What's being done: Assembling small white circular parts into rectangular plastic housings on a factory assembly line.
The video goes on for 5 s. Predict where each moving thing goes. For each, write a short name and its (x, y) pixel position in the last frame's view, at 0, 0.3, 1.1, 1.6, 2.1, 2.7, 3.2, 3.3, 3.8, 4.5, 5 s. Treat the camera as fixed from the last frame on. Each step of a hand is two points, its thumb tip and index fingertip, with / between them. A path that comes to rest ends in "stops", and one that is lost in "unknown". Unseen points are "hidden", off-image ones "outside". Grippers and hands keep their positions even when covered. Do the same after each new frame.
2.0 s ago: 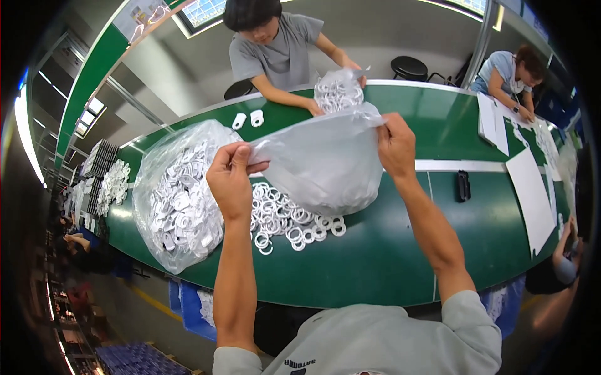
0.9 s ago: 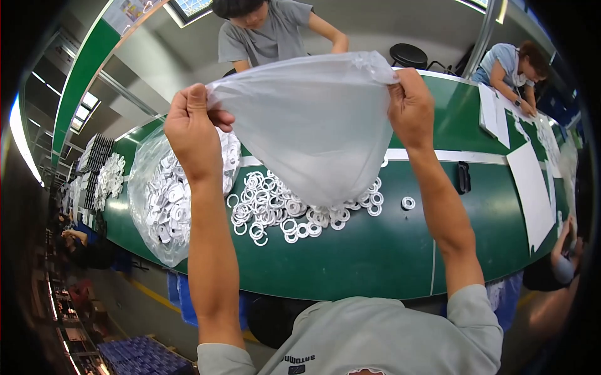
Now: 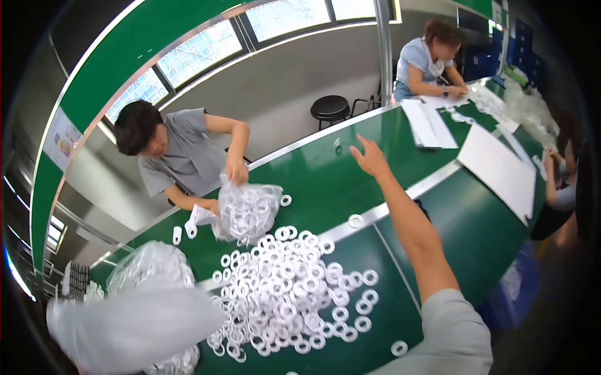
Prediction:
translucent plastic bag: (131, 328) (140, 360) outside outside outside outside outside outside (229, 265) (246, 284) (297, 320)
clear plastic bag with paper label: (246, 211) (246, 211) (246, 211) (246, 211) (246, 211) (246, 211) (246, 211) (246, 211) (254, 214) (255, 224) (280, 251)
flat white plastic ring: (399, 349) (399, 349) (399, 349) (352, 333) hidden hidden hidden hidden hidden hidden hidden
left hand: (82, 356)/(74, 344) outside unknown
right hand: (348, 143)/(354, 130) (332, 142)/(337, 131) (352, 238)/(347, 226) (362, 307)/(360, 292) (266, 342)/(247, 300) outside/(221, 373) (282, 197)/(289, 169) (275, 195)/(280, 168) (271, 198)/(265, 190) (267, 211)/(266, 209) (276, 240)/(293, 244)

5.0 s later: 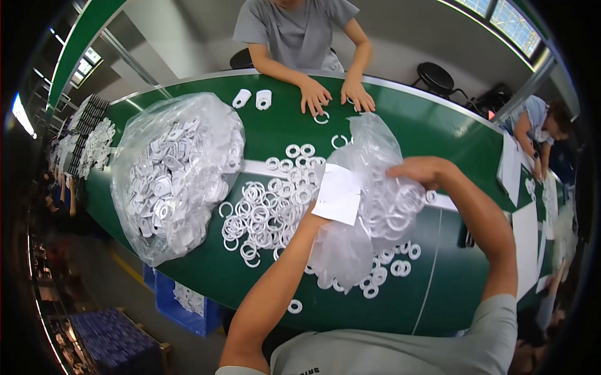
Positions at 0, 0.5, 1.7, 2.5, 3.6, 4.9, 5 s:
translucent plastic bag: (341, 253) (320, 272) (310, 226) (297, 204) (277, 360) outside outside
clear plastic bag with paper label: (376, 183) (371, 197) (392, 181) (352, 125) (268, 362) outside outside
left hand: (350, 201)/(353, 182) (318, 229)/(305, 206) (311, 148)/(309, 150) (303, 131)/(286, 107) (282, 340)/(262, 331) outside outside
right hand: (387, 173)/(388, 184) (410, 184)/(417, 180) (432, 154)/(436, 137) (371, 97)/(378, 93) (271, 361)/(257, 349) outside outside

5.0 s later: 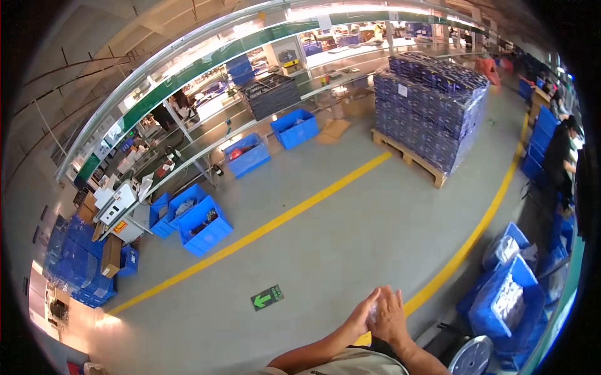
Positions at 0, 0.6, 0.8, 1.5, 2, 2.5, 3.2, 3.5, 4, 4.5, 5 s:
translucent plastic bag: (375, 311) (440, 207) (440, 173) (562, 176) hidden hidden hidden hidden hidden hidden hidden
clear plastic bag with paper label: (375, 308) (439, 205) (441, 172) (563, 176) hidden hidden hidden hidden hidden hidden hidden
left hand: (375, 288)/(390, 292) (440, 215)/(432, 199) (428, 162)/(435, 162) (464, 138)/(464, 143) (451, 147)/(449, 151) (472, 152)/(470, 154) (455, 248)/(452, 250) (454, 274)/(451, 273) outside unknown
right hand: (378, 315)/(381, 294) (433, 203)/(435, 185) (436, 176)/(439, 167) (564, 174)/(569, 176) (494, 236)/(491, 241) (433, 231)/(429, 230) (363, 274)/(363, 272) (361, 304)/(362, 302) (308, 368)/(310, 364) unknown

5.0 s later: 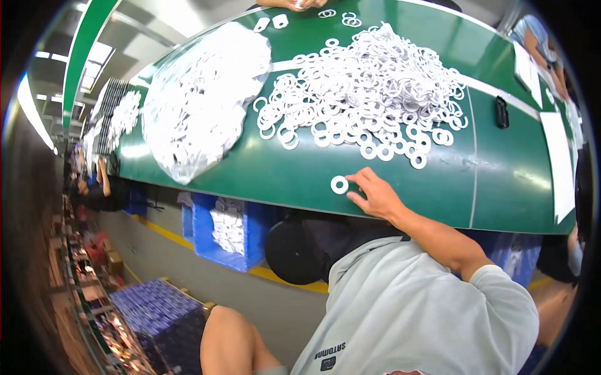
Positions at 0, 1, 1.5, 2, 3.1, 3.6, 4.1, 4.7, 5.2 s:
flat white plastic ring: (339, 185) (339, 185) (339, 185) (339, 185) (339, 185) (350, 185) (306, 149) (270, 115) (284, 117)
white rectangular plastic housing: hidden hidden hidden hidden (199, 128) (305, 154) (305, 158) (272, 121) (284, 125)
left hand: outside (267, 163)/(263, 168) (297, 173)/(289, 174) (185, 120)/(185, 115) (192, 121)/(192, 120) (304, 142)/(311, 138) (306, 151)/(316, 139) (268, 114)/(276, 109) (282, 118)/(288, 114)
right hand: (352, 196)/(349, 181) (313, 206)/(315, 202) (310, 191)/(310, 188) (330, 227)/(333, 223) (328, 210)/(325, 210) (351, 186)/(357, 177) (310, 148)/(317, 145) (326, 135)/(330, 131) (324, 120)/(330, 121)

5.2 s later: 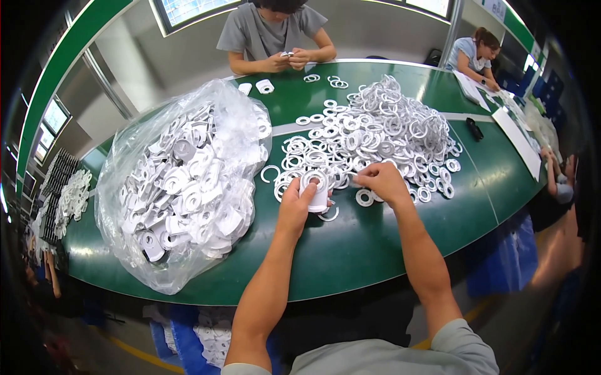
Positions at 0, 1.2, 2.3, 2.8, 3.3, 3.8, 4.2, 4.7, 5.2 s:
flat white plastic ring: (315, 182) (321, 185) (335, 193) (332, 192) (336, 190) (330, 190) (329, 198) (330, 193) (322, 197)
white rectangular plastic housing: (316, 191) (323, 195) (333, 202) (331, 202) (334, 196) (326, 199) (325, 204) (327, 199) (317, 204)
thin white split ring: (353, 174) (353, 179) (336, 192) (334, 190) (336, 189) (331, 190) (331, 197) (331, 193) (323, 196)
left hand: (315, 182)/(317, 179) (324, 189)/(328, 185) (318, 183)/(335, 188) (327, 195)/(334, 186) (329, 195)/(331, 175) (320, 190)/(322, 172) (319, 192)/(327, 184) (318, 189)/(321, 177) (316, 193)/(319, 190)
right hand: (357, 179)/(361, 180) (351, 184)/(349, 183) (346, 185)/(346, 188) (343, 186)/(345, 187) (330, 205)/(335, 193) (342, 193)/(338, 197) (343, 192)/(341, 198) (339, 197)/(339, 195) (334, 199)/(327, 183)

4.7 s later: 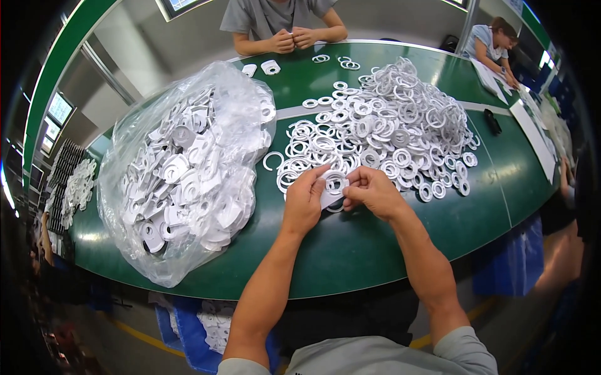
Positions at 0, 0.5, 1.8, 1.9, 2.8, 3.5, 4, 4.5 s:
white rectangular plastic housing: hidden hidden hidden (156, 215) (325, 186) (328, 192) (295, 172) (293, 174)
flat white plastic ring: hidden hidden hidden hidden (385, 172) (329, 180) (290, 162) (288, 166)
left hand: (323, 179)/(326, 166) (320, 184)/(323, 180) (173, 213)/(165, 204) (150, 212)/(143, 209) (325, 195)/(326, 168) (328, 186)/(334, 175) (289, 163)/(294, 158) (284, 164)/(292, 160)
right hand: (345, 188)/(346, 186) (339, 191)/(332, 173) (383, 147)/(379, 152) (386, 144)/(380, 149) (376, 173)/(380, 173) (344, 193)/(337, 182) (354, 175)/(354, 169) (340, 197)/(341, 191)

